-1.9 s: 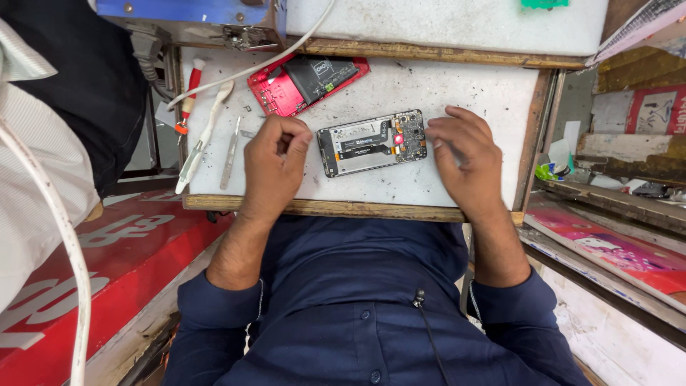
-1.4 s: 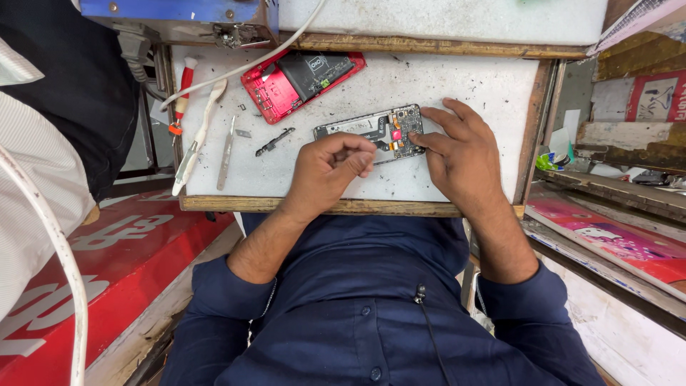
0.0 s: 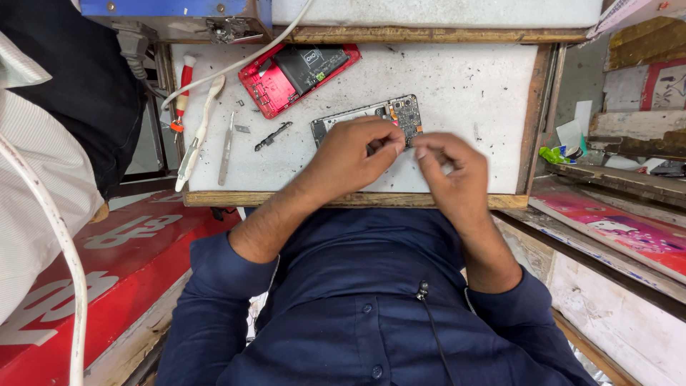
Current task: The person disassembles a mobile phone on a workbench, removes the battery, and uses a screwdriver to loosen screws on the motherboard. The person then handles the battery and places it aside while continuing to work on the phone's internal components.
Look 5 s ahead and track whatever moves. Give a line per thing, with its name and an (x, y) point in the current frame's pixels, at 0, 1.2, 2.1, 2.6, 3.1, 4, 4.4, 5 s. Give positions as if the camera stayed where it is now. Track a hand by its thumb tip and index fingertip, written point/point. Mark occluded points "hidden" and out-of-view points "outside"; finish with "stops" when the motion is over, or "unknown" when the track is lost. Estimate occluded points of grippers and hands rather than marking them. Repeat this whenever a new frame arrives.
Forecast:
red and cream precision screwdriver: (183, 93) (183, 93) (183, 93) (183, 93) (183, 93) (183, 93) (183, 93) (181, 119)
left hand: (399, 149)/(401, 143) (413, 142)/(407, 138) (416, 148)/(412, 137) (416, 146)/(412, 138) (353, 143)/(353, 133) (211, 140)/(202, 130) (188, 125)/(169, 110) (178, 135)/(170, 118)
right hand: (420, 152)/(418, 142) (423, 151)/(421, 136) (424, 149)/(424, 136) (426, 149)/(424, 136) (429, 151)/(428, 131) (426, 165)/(421, 147) (427, 163)/(423, 147) (429, 170)/(413, 149)

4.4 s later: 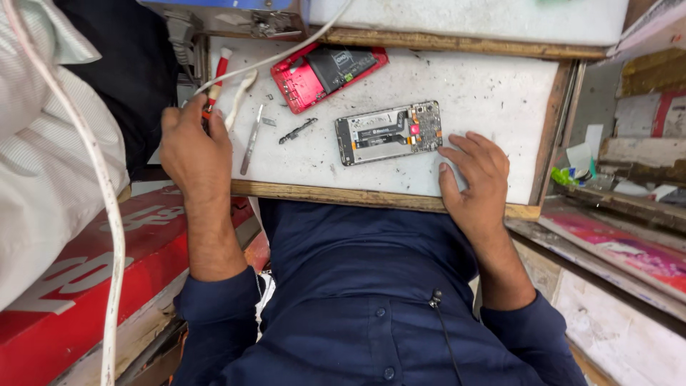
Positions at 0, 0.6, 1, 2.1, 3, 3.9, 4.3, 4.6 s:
red and cream precision screwdriver: (217, 84) (213, 107) (240, 130) (287, 76) (417, 113) (451, 143) stops
left hand: (217, 115)/(202, 99) (208, 123)/(203, 106) (237, 141)/(230, 129) (297, 85)/(252, 51) (418, 130)/(401, 76) (453, 154)/(488, 139) (449, 154)/(486, 140) (452, 147)/(486, 131)
right hand: (445, 167)/(442, 151) (446, 174)/(432, 152) (445, 174)/(432, 150) (442, 174)/(429, 152) (440, 177)/(429, 153) (437, 175)/(437, 159) (438, 175)/(437, 166) (439, 176)/(436, 159)

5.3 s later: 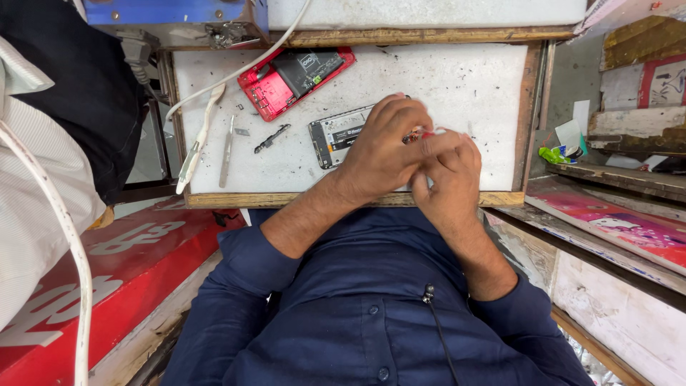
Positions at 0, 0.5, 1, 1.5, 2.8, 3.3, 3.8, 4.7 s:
red and cream precision screwdriver: (424, 135) (426, 135) (427, 136) (224, 89) (383, 131) (397, 146) (406, 156) (404, 141)
left hand: (436, 155)/(460, 142) (432, 147)/(458, 126) (438, 147)/(472, 129) (246, 88)/(175, 63) (385, 138)/(365, 94) (404, 154)/(392, 115) (408, 161)/(407, 140) (410, 148)/(408, 124)
right hand: (422, 171)/(420, 158) (420, 166)/(421, 158) (417, 166)/(418, 157) (425, 162)/(424, 137) (410, 169)/(416, 151) (412, 162)/(418, 159) (407, 176)/(419, 142) (404, 168)/(416, 128)

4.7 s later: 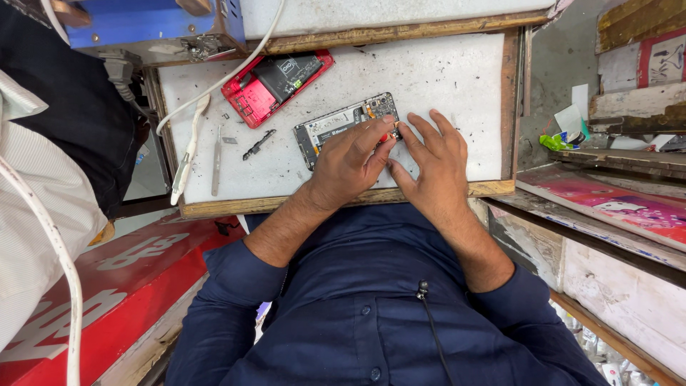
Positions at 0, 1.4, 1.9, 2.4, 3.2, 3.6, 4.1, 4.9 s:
red and cream precision screwdriver: (386, 136) (383, 117) (372, 115) (368, 115) (337, 131) (343, 136) (345, 137) (333, 132)
left hand: (393, 143)/(387, 119) (400, 130)/(384, 86) (388, 124)/(364, 80) (383, 122)/(359, 79) (349, 134)/(309, 103) (357, 139)/(320, 107) (359, 141)/(324, 111) (348, 133)/(310, 104)

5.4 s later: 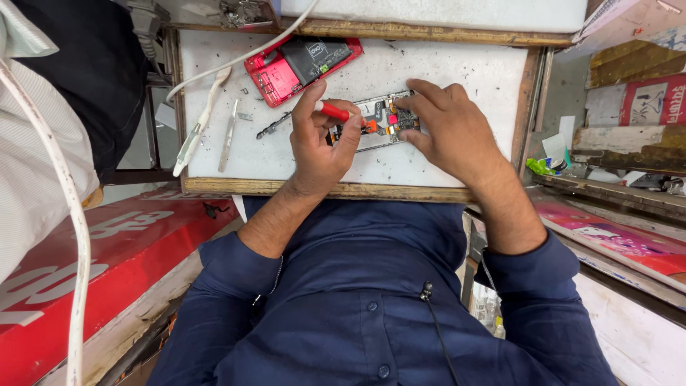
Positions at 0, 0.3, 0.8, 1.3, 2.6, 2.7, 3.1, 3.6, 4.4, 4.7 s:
opened phone chassis with exposed motherboard: (371, 122) (371, 129) (369, 145) (363, 144) (397, 104) stops
red and cream precision screwdriver: (346, 117) (338, 116) (333, 114) (329, 114) (367, 139) (368, 141) (370, 142) (371, 144) hidden hidden
left hand: (356, 119)/(322, 84) (350, 120)/(310, 85) (344, 117)/(301, 81) (339, 117)/(296, 80) (378, 146)/(366, 118) (379, 148)/(369, 120) (379, 148)/(371, 121) (380, 149)/(374, 125) (396, 160)/(425, 142) (395, 158)/(425, 136)
right hand: (402, 141)/(400, 99) (400, 168)/(396, 92) (392, 175)/(393, 122) (387, 182)/(384, 135) (401, 174)/(402, 148) (400, 178)/(401, 151) (392, 186)/(397, 153) (392, 185)/(399, 152) (391, 190)/(401, 155) (387, 195)/(392, 159)

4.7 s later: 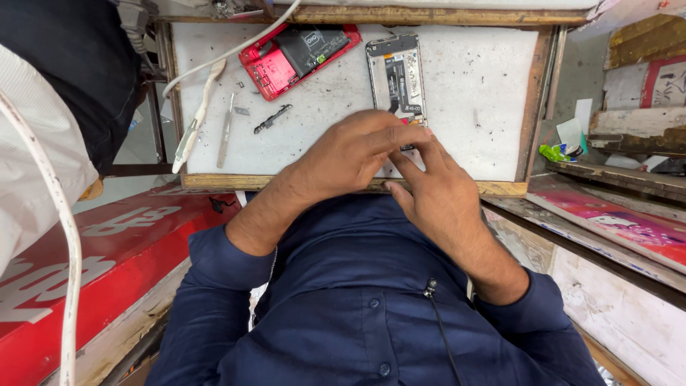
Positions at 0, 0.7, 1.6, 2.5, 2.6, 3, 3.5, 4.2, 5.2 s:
opened phone chassis with exposed motherboard: (397, 94) (396, 94) (396, 94) (395, 91) (395, 92) (395, 92) (396, 94) (397, 103) (409, 106)
red and cream precision screwdriver: hidden hidden hidden hidden hidden hidden (346, 96) (292, 112) (271, 110)
left hand: (396, 150)/(427, 127) (399, 144)/(423, 123) (396, 148)/(419, 128) (395, 156)/(418, 139) (393, 151)/(423, 138) (394, 149)/(417, 132) (350, 108)/(357, 78) (303, 118)/(308, 100) (257, 103)/(259, 91)
right hand: (390, 189)/(394, 151) (389, 189)/(393, 151) (388, 189)/(392, 151) (390, 190)/(395, 153) (389, 190)/(396, 153) (388, 191)/(394, 152) (416, 164)/(435, 119) (404, 156)/(415, 81) (410, 129)/(364, 109)

